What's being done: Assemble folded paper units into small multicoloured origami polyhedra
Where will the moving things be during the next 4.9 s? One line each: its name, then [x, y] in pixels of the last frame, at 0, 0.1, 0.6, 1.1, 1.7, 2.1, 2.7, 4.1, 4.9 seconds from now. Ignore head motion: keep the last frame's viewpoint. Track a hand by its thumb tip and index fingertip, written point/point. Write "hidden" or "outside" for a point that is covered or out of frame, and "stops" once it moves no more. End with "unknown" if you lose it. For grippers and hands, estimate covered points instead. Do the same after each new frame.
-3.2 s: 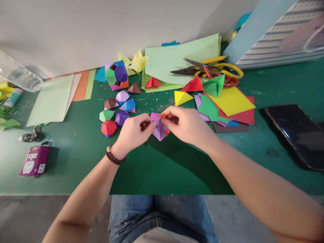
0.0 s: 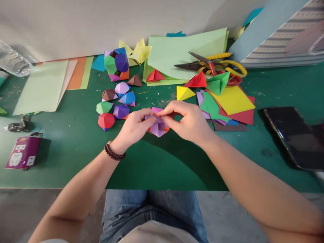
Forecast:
orange and lilac origami piece: [158, 126] [158, 126] [161, 127] [161, 130] [161, 129] [162, 133] [159, 130] [158, 132] [158, 123]
left hand: [156, 118]/[156, 125] [156, 119]/[159, 124] [157, 120]/[160, 126] [154, 122]/[157, 129] [153, 121]/[157, 124] [154, 123]/[157, 123] [150, 121]/[155, 118] [159, 121]/[159, 125] [155, 116]/[156, 115]
right hand: [162, 116]/[159, 119] [163, 118]/[159, 122] [159, 118]/[162, 121] [158, 122]/[166, 124] [159, 120]/[159, 123] [162, 123]/[156, 125] [159, 121]/[160, 124] [162, 125]/[166, 130] [163, 117]/[160, 121]

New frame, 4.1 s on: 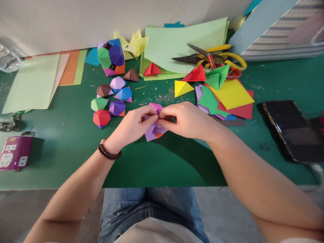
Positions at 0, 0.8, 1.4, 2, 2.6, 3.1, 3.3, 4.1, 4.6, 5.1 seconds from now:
orange and lilac origami piece: [155, 129] [155, 120] [152, 115] [153, 119] [152, 123] [153, 124] [152, 121] [152, 119] [154, 113] [152, 114]
left hand: [156, 117]/[156, 121] [151, 113]/[153, 111] [152, 110]/[152, 107] [150, 106]/[150, 109] [154, 109]/[150, 113] [152, 112]/[151, 113] [150, 110]/[150, 111] [150, 110]/[151, 112] [148, 109]/[153, 109] [148, 109]/[158, 98]
right hand: [159, 121]/[163, 127] [160, 113]/[157, 118] [159, 109]/[159, 116] [155, 109]/[155, 114] [156, 114]/[156, 119] [155, 113]/[155, 119] [155, 112]/[153, 117] [157, 112]/[157, 118] [153, 109]/[148, 114] [152, 103]/[149, 112]

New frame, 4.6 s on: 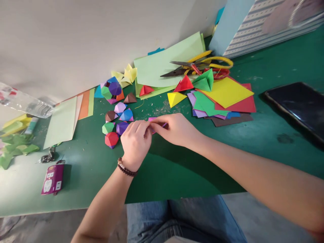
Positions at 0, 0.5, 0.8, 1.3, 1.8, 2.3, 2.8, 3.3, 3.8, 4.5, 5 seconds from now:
left hand: [147, 126]/[151, 125] [146, 127]/[149, 119] [146, 127]/[153, 119] [151, 129]/[156, 115] [146, 123]/[142, 117] [148, 124]/[143, 118] [150, 125]/[144, 119] [145, 125]/[148, 119] [151, 130]/[153, 128] [148, 129]/[152, 128] [149, 130]/[154, 133]
right hand: [151, 125]/[149, 130] [146, 122]/[148, 128] [145, 129]/[151, 128] [150, 127]/[153, 127] [150, 123]/[150, 125] [151, 121]/[155, 128] [152, 121]/[159, 129] [154, 115]/[154, 117] [156, 126]/[154, 127] [154, 127]/[156, 128] [150, 125]/[157, 131]

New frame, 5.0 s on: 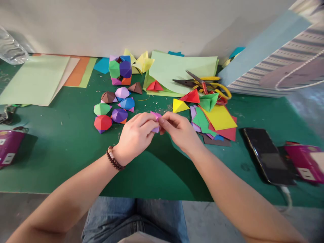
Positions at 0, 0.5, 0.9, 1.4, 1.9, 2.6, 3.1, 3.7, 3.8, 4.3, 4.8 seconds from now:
orange and lilac origami piece: [156, 127] [155, 126] [152, 123] [158, 118] [158, 125] [158, 126] [157, 128] [157, 128] [157, 127] [161, 124] [162, 127]
left hand: [154, 125]/[158, 129] [150, 126]/[158, 122] [151, 126]/[154, 118] [156, 121]/[155, 111] [153, 124]/[157, 125] [158, 117]/[162, 120] [161, 128]/[157, 121] [163, 129]/[159, 124] [164, 125]/[158, 121] [154, 124]/[153, 125] [154, 125]/[150, 133]
right hand: [157, 120]/[161, 128] [156, 118]/[161, 129] [158, 120]/[155, 123] [167, 115]/[168, 117] [164, 120]/[160, 120] [166, 120]/[162, 121] [165, 120]/[157, 119] [161, 120]/[161, 126] [163, 119]/[163, 124] [167, 111]/[169, 122] [163, 121]/[156, 121]

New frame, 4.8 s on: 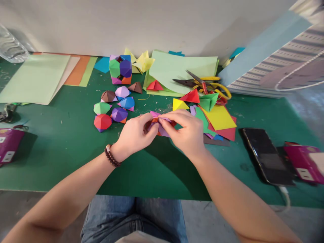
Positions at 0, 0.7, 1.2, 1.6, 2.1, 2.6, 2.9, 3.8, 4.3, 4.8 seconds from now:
orange and lilac origami piece: [161, 126] [155, 128] [154, 128] [163, 116] [156, 120] [162, 116] [162, 119] [155, 115] [160, 109] [158, 112]
left hand: [154, 124]/[150, 132] [149, 120]/[149, 131] [152, 116]/[151, 129] [163, 120]/[157, 119] [153, 124]/[154, 121] [159, 123]/[159, 124] [156, 125]/[157, 126] [141, 115]/[147, 112] [153, 113]/[154, 119] [154, 117]/[149, 121]
right hand: [162, 120]/[156, 121] [159, 128]/[148, 123] [157, 128]/[146, 124] [169, 112]/[161, 108] [159, 121]/[153, 112] [165, 113]/[165, 111] [161, 117]/[163, 114] [169, 109]/[164, 104] [170, 110]/[171, 104] [173, 101]/[163, 103]

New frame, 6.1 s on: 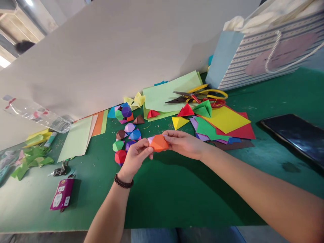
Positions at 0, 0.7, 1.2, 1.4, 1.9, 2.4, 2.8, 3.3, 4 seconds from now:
orange and lilac origami piece: [158, 143] [156, 140] [154, 142] [153, 143] [154, 145] [153, 144] [153, 144] [152, 146] [150, 157]
left hand: [153, 147]/[153, 150] [146, 142]/[147, 141] [154, 155]/[144, 129] [159, 158]/[146, 128] [154, 153]/[148, 135] [148, 144]/[145, 134] [144, 141]/[144, 137] [143, 141]/[140, 140] [155, 168]/[154, 149]
right hand: [164, 137]/[164, 142] [161, 132]/[162, 145] [159, 136]/[160, 147] [158, 138]/[159, 148] [158, 140]/[154, 142] [159, 140]/[157, 144] [159, 140]/[159, 146] [158, 141]/[156, 145] [155, 152]/[155, 156]

